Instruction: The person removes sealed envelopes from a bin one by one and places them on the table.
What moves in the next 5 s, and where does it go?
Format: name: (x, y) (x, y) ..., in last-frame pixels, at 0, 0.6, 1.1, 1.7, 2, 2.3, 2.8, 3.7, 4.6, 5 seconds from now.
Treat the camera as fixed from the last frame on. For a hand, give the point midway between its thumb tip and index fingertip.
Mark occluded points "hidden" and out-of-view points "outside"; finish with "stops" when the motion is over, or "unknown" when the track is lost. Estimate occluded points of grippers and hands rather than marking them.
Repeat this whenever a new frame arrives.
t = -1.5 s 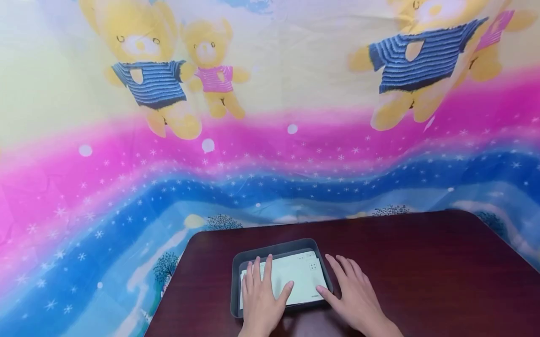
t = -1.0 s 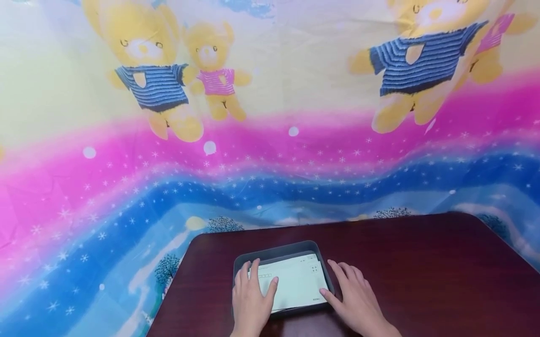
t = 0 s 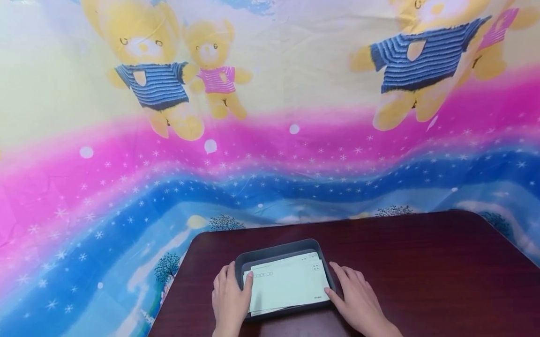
dark gray plastic bin: (284, 280) (283, 279) (284, 279) (285, 280) (286, 282) (288, 285) (292, 289) stops
pale green envelope: (289, 284) (288, 283) (287, 282) (289, 285) (290, 287) (292, 291) (295, 296) stops
left hand: (244, 269) (239, 277) (241, 282) (238, 283) (239, 285) (240, 286) (243, 287) (248, 281) (256, 274) (260, 275)
right hand: (330, 278) (332, 280) (332, 284) (336, 285) (338, 287) (340, 292) (346, 297) (343, 291) (322, 285) (314, 284)

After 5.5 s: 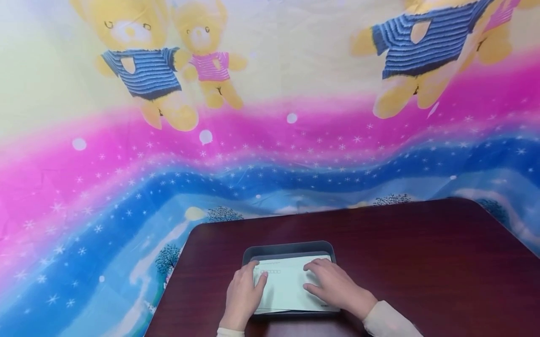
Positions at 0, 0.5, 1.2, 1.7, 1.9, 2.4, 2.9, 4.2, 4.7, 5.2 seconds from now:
pale green envelope: (294, 287) (294, 287) (295, 287) (295, 285) (295, 285) (295, 284) (295, 283) (297, 266) (312, 262) (322, 259)
left hand: (265, 269) (271, 273) (273, 274) (272, 274) (272, 274) (272, 273) (272, 272) (272, 264) (275, 266) (287, 268)
right hand: (308, 279) (304, 279) (302, 282) (303, 276) (303, 276) (303, 275) (301, 266) (304, 247) (317, 243) (328, 241)

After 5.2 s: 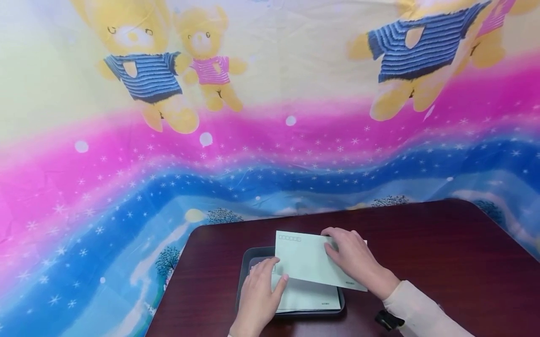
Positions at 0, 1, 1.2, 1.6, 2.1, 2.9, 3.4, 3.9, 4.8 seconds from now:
pale green envelope: (321, 259) (346, 256) (351, 256) (360, 257) (370, 257) (395, 256) (404, 258) (411, 260) (420, 261)
left hand: (286, 268) (301, 275) (304, 275) (312, 275) (320, 278) (332, 281) (338, 284) (343, 286) (356, 291)
right hand: (326, 241) (352, 238) (357, 238) (366, 239) (377, 237) (403, 236) (410, 237) (416, 241) (426, 245)

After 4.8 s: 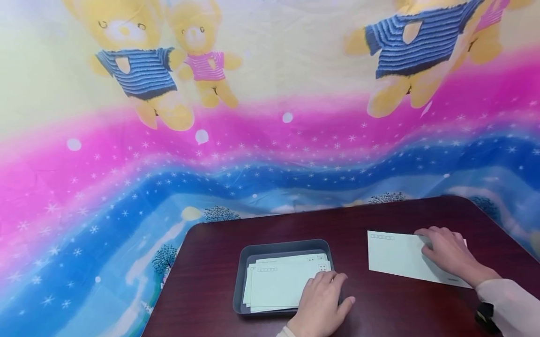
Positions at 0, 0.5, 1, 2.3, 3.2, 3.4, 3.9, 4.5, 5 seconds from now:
pale green envelope: (417, 257) (416, 258) (415, 256) (419, 251) (427, 240) (429, 238) (441, 236) (449, 234) (450, 234)
left hand: (353, 289) (354, 289) (356, 288) (367, 289) (374, 289) (377, 290) (377, 290) (381, 290) (383, 291)
right hand: (422, 242) (420, 245) (414, 248) (413, 255) (422, 244) (424, 243) (435, 240) (443, 237) (442, 235)

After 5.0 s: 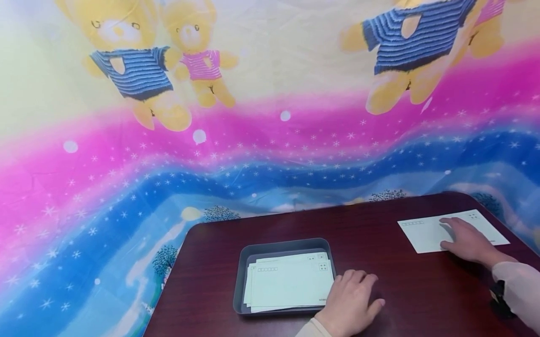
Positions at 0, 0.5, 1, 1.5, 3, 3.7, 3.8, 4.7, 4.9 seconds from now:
left hand: (384, 290) (380, 286) (372, 281) (361, 280) (326, 267) (306, 270) (305, 270) (289, 271) (286, 271)
right hand: (444, 233) (432, 230) (417, 232) (400, 238) (362, 265) (346, 275) (345, 275) (333, 276) (330, 275)

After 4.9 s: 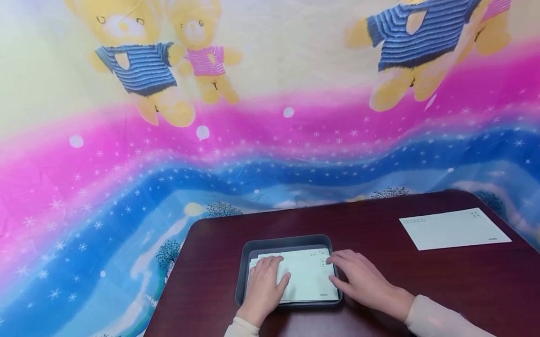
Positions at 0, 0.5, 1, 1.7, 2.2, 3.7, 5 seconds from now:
pale green envelope: (294, 278) (294, 278) (294, 278) (294, 278) (294, 277) (294, 274) (295, 262)
left hand: (288, 267) (281, 266) (276, 266) (274, 266) (272, 266) (269, 265) (271, 260)
right hand: (331, 271) (321, 270) (312, 272) (309, 278) (308, 274) (308, 256) (308, 241)

